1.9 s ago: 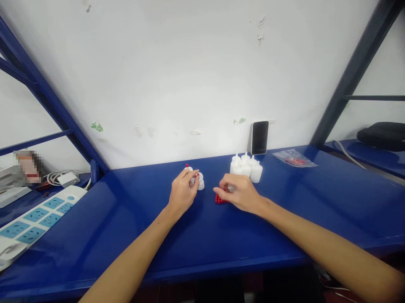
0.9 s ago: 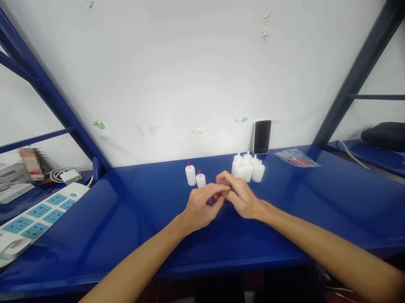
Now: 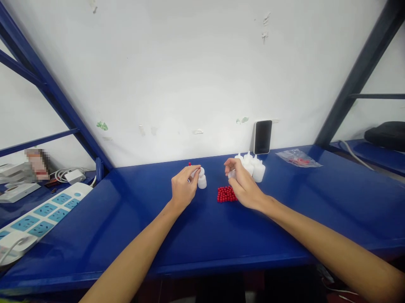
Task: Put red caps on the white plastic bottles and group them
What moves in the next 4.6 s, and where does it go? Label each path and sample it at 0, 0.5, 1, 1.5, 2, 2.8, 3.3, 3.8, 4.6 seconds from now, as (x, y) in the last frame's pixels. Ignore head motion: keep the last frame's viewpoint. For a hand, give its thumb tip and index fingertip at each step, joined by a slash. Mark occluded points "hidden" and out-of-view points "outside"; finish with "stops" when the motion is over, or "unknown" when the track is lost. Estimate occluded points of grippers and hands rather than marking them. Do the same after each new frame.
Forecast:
white plastic bottle with red cap: (202, 181) (201, 178) (201, 178) (201, 178) (201, 178) (201, 178) (201, 178) (200, 177) (199, 171)
left hand: (199, 171)/(201, 168) (207, 180)/(211, 176) (214, 193)/(220, 189) (211, 192)/(209, 190) (217, 189)/(217, 187) (220, 194)/(221, 188) (185, 169)/(185, 166) (192, 174)/(190, 165) (194, 171)/(190, 162)
right hand: (232, 179)/(224, 166) (229, 173)/(217, 166) (228, 172)/(220, 167) (225, 181)/(217, 169) (219, 187)/(215, 190) (218, 190)/(218, 201) (217, 169)/(213, 162) (198, 163)/(196, 169) (203, 159)/(205, 152)

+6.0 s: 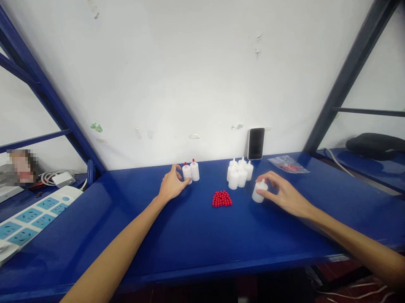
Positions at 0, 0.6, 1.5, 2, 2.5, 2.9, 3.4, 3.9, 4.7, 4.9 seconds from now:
white plastic squeeze bottle: (259, 191) (254, 198) (254, 202) (250, 190) (246, 196) (246, 195) (244, 199) (239, 207) (240, 212) (240, 213)
small red cap: hidden hidden hidden hidden hidden hidden (217, 208) (223, 220) (212, 203) (210, 199)
left hand: (190, 179)/(181, 171) (187, 175)/(183, 181) (211, 205)/(214, 204) (213, 207)/(217, 205) (213, 207)/(217, 206) (214, 208)/(219, 206) (218, 215)/(220, 214) (224, 224)/(226, 224) (232, 213)/(235, 213) (233, 214)/(236, 214)
right hand: (257, 190)/(256, 183) (245, 200)/(247, 201) (244, 192)/(244, 198) (243, 184)/(243, 192) (238, 197)/(237, 197) (240, 195)/(237, 197) (239, 201)/(233, 198) (235, 209)/(228, 206) (229, 210)/(234, 219) (229, 211)/(237, 220)

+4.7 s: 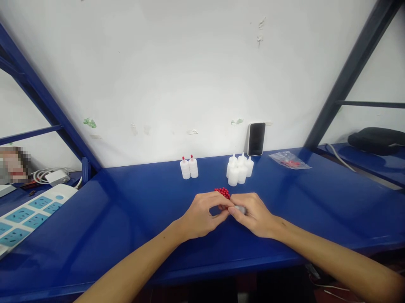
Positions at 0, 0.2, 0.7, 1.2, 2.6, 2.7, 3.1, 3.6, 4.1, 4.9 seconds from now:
white plastic squeeze bottle: (240, 210) (239, 210) (242, 210) (244, 211) (221, 195) (221, 196) (228, 178) (227, 181) stops
small red cap: (211, 201) (208, 196) (202, 186) (182, 175) (181, 179) stops
left hand: (232, 211)/(235, 211) (232, 212)/(236, 212) (204, 190)/(205, 189) (186, 177)/(186, 175) (216, 191)/(216, 182) (217, 192)/(218, 185) (180, 166)/(177, 165) (182, 177)/(181, 177) (201, 191)/(196, 199) (212, 204)/(217, 199)
right hand: (228, 207)/(233, 217) (228, 209)/(236, 218) (238, 198)/(234, 205) (233, 210)/(241, 217) (211, 186)/(215, 200) (211, 186)/(219, 200) (209, 179)/(217, 178) (223, 171)/(220, 171) (222, 176)/(222, 182) (223, 172)/(222, 181)

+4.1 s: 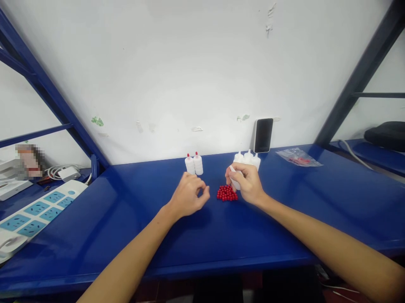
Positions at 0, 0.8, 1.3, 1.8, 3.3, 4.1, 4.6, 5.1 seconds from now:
white plastic squeeze bottle: (235, 179) (235, 178) (233, 179) (233, 180) (228, 180) (226, 186) (227, 187) (214, 178)
small red cap: hidden (221, 197) (221, 197) (218, 199) (218, 201) (218, 186) (216, 186) (205, 176)
left hand: (207, 188)/(202, 196) (218, 201)/(223, 196) (219, 201)/(224, 199) (216, 198)/(219, 199) (219, 201)/(221, 201) (217, 187)/(220, 185) (217, 188)/(223, 186) (204, 177)/(205, 175)
right hand: (229, 172)/(228, 178) (230, 168)/(229, 177) (226, 171)/(226, 180) (225, 173)/(227, 183) (224, 183)/(220, 182) (217, 189)/(219, 191) (216, 187)/(219, 192) (215, 182)/(216, 179)

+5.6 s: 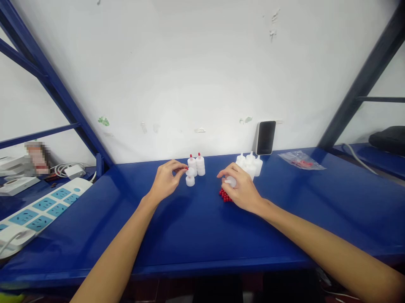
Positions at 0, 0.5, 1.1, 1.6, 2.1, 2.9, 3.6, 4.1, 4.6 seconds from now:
left hand: (186, 169)/(189, 169) (186, 169)/(189, 165) (222, 193)/(233, 189) (224, 195)/(233, 191) (194, 165)/(191, 164) (186, 166)/(190, 160) (215, 191)/(225, 189) (218, 187)/(220, 188) (189, 164)/(188, 162)
right hand: (226, 181)/(219, 179) (228, 182)/(221, 182) (220, 193)/(223, 201) (224, 191)/(232, 203) (222, 180)/(219, 179) (221, 177)/(212, 178) (216, 186)/(219, 196) (216, 187)/(209, 174) (221, 176)/(221, 174)

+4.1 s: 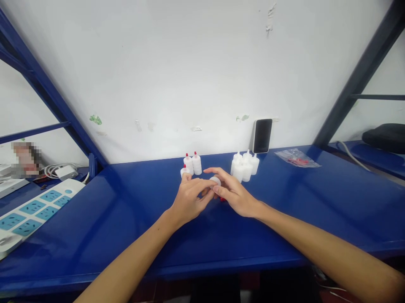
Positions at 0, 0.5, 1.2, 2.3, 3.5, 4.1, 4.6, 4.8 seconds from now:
white plastic squeeze bottle: (238, 173) (238, 173) (238, 173) (234, 175) (251, 191) (249, 191) (234, 175) (237, 178)
left hand: (214, 187)/(216, 187) (184, 164)/(183, 161) (182, 164)/(187, 159) (186, 176)/(175, 186) (215, 197)/(225, 188) (216, 197)/(223, 191) (214, 196)/(221, 192) (211, 194)/(218, 193)
right hand: (212, 187)/(204, 173) (217, 175)/(217, 173) (240, 164)/(243, 165) (233, 167)/(233, 169) (253, 180)/(248, 176) (241, 188)/(235, 188) (225, 175)/(224, 179) (228, 178)/(227, 182)

